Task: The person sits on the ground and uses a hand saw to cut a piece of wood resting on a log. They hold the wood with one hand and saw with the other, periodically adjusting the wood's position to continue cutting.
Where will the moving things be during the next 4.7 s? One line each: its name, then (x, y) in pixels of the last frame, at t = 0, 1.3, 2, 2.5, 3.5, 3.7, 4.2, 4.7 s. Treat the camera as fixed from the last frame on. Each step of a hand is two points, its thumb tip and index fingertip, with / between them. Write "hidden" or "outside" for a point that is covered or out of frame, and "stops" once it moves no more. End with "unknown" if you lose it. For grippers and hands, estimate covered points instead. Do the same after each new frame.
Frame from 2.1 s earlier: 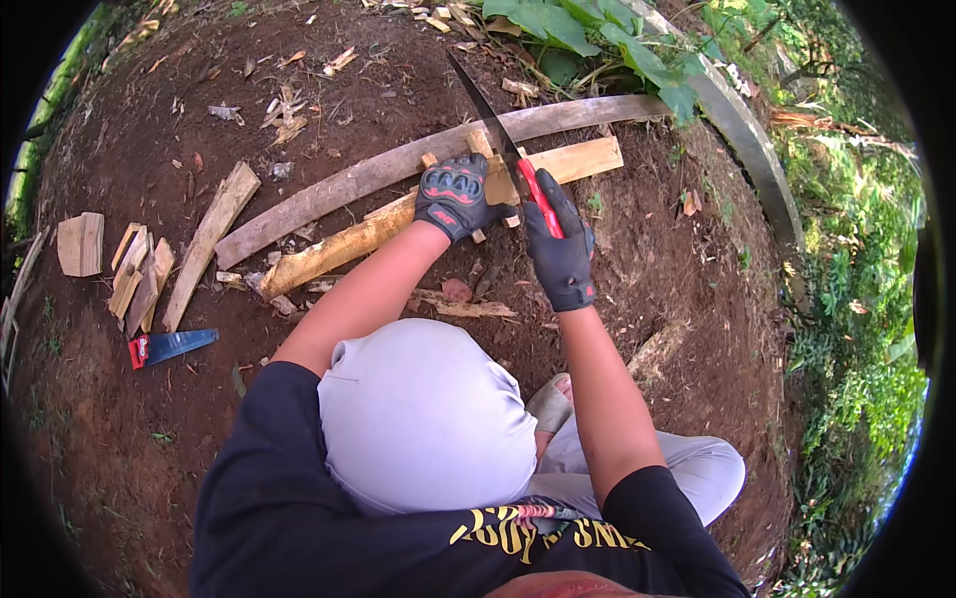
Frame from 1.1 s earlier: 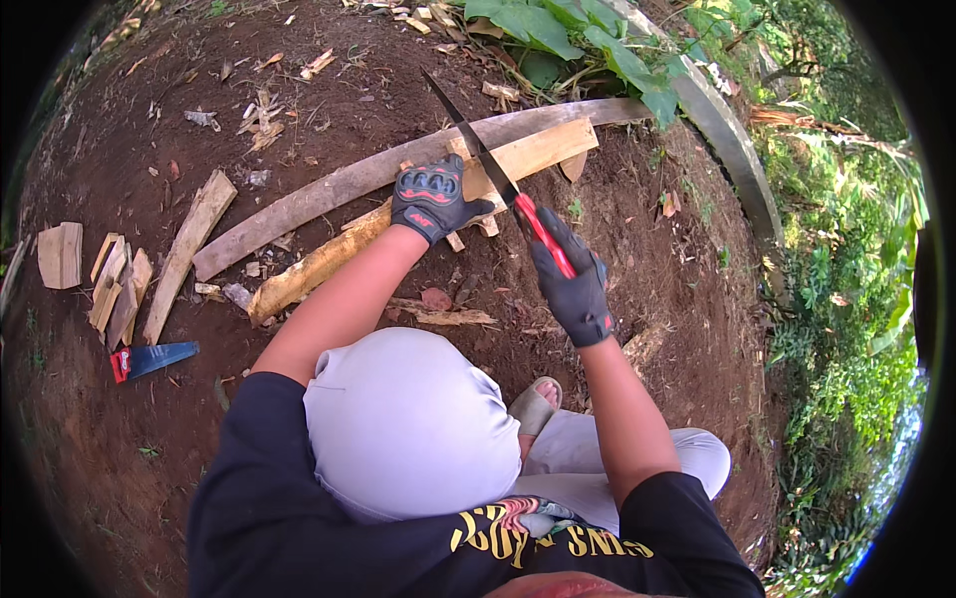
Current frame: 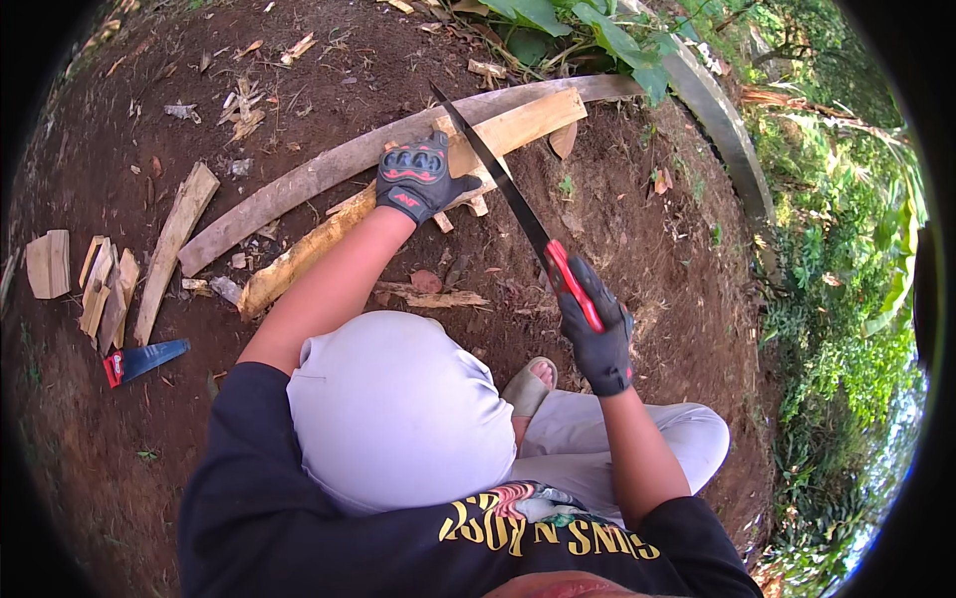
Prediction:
long dark hand saw with red handle: (527, 221) (484, 142) (681, 261) (706, 277) (640, 255) (574, 207) (482, 104) (493, 130)
long pale yellow wooden plank: (406, 187) (408, 186) (409, 179) (423, 204) (406, 178) stops
left hand: (477, 185)/(435, 140) (483, 188)/(446, 147) (479, 183)/(438, 139) (462, 202)/(466, 159) (477, 193)/(444, 150) (479, 179)/(448, 131) (494, 189)/(457, 153) (497, 187)/(458, 149)
right hand: (561, 297)/(570, 261) (518, 213)/(524, 178) (714, 352)/(733, 309) (721, 372)/(743, 333) (666, 346)/(685, 305) (608, 293)/(621, 250) (511, 151)/(525, 117) (525, 197)/(534, 165)

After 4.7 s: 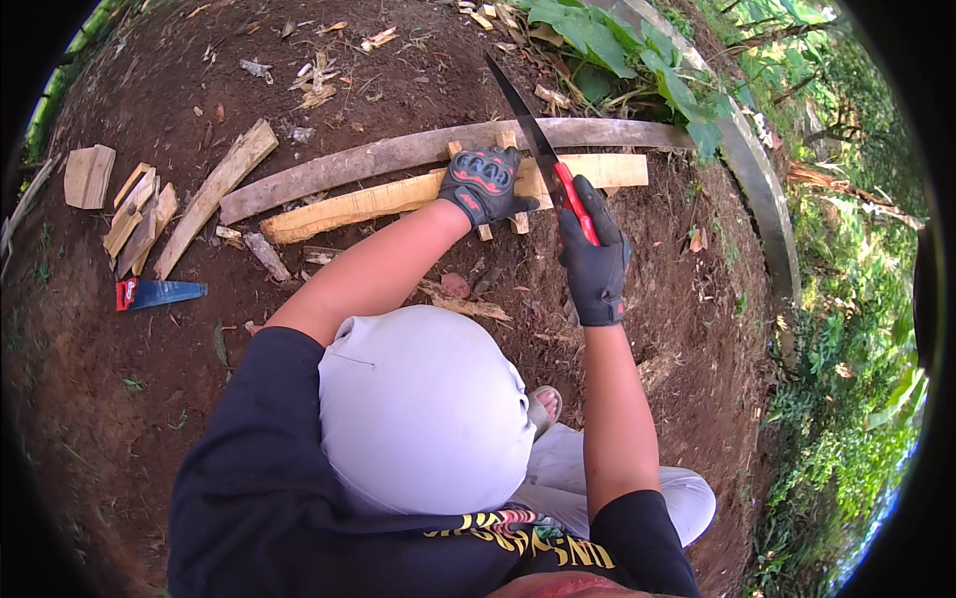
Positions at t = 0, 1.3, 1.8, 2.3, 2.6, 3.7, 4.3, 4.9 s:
long dark hand saw with red handle: (544, 149) (539, 146) (588, 295) (546, 173) (581, 275) (595, 243) (570, 203) (551, 172)
right hand: (563, 219)/(577, 190) (560, 208)/(573, 181) (599, 378)/(616, 347) (565, 247)/(580, 215) (598, 370)/(619, 332) (626, 318)/(645, 274) (604, 272)/(620, 233) (578, 255)/(593, 223)

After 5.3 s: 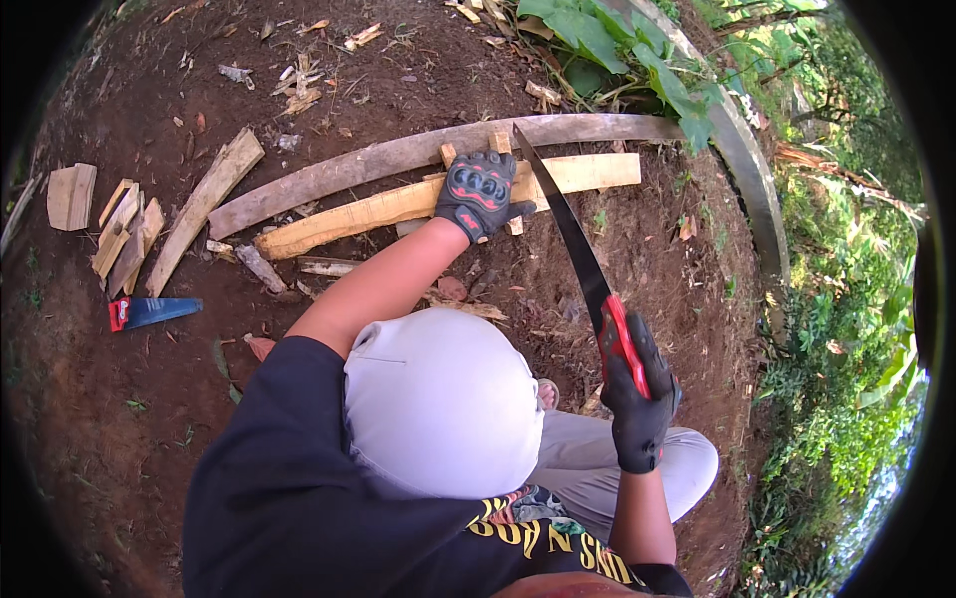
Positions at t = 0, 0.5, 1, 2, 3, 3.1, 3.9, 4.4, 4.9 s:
long dark hand saw with red handle: (587, 271) (578, 265) (543, 177) (543, 172) (535, 134) (534, 132) (565, 242) (541, 164) (532, 126)
left hand: (529, 209)/(501, 168) (527, 209)/(500, 169) (526, 210)/(499, 170) (530, 211)/(504, 171) (512, 216)/(503, 168) stops
right hand: (607, 358)/(619, 321) (592, 339)/(607, 304) (562, 255)/(578, 223) (561, 241)/(574, 214) (561, 188)/(564, 163) (561, 186)/(563, 162) (590, 305)/(592, 277) (567, 224)/(571, 200) (554, 187)/(557, 165)

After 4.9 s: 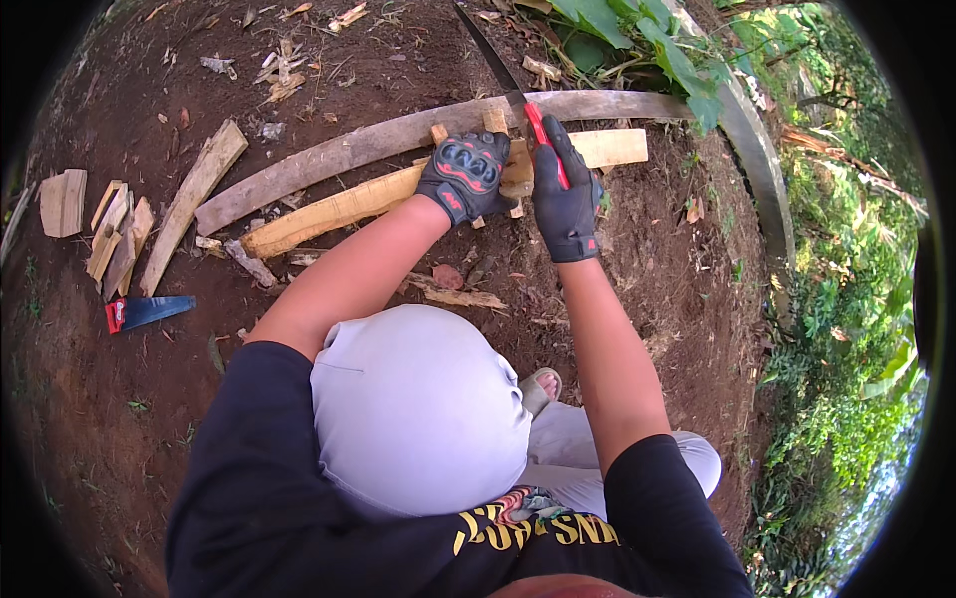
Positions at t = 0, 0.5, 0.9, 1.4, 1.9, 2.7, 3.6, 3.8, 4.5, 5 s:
long dark hand saw with red handle: (517, 100) (532, 151) (572, 263) (546, 196) (512, 96) (771, 352) (694, 274) (565, 149) (559, 215) (518, 109)
long pale yellow wooden plank: (441, 179) (434, 181) (437, 179) (434, 178) (437, 176) (453, 201) (422, 194) (431, 182) (426, 187) (435, 184)
left hand: (505, 200)/(492, 152) (505, 197)/(493, 152) (503, 198)/(486, 153) (500, 197)/(486, 152) (503, 194)/(489, 148) (503, 190)/(507, 177) (487, 175)/(483, 163) (490, 165)/(487, 149) (488, 162)/(483, 150) (495, 163)/(494, 153)
right hand: (544, 165)/(547, 140) (569, 214)/(573, 185) (600, 328)/(603, 295) (576, 270)/(580, 240) (542, 143)/(546, 122) (766, 448)/(783, 417) (708, 354)/(733, 309) (598, 226)/(616, 182) (590, 295)/(605, 258) (553, 181)/(563, 151)

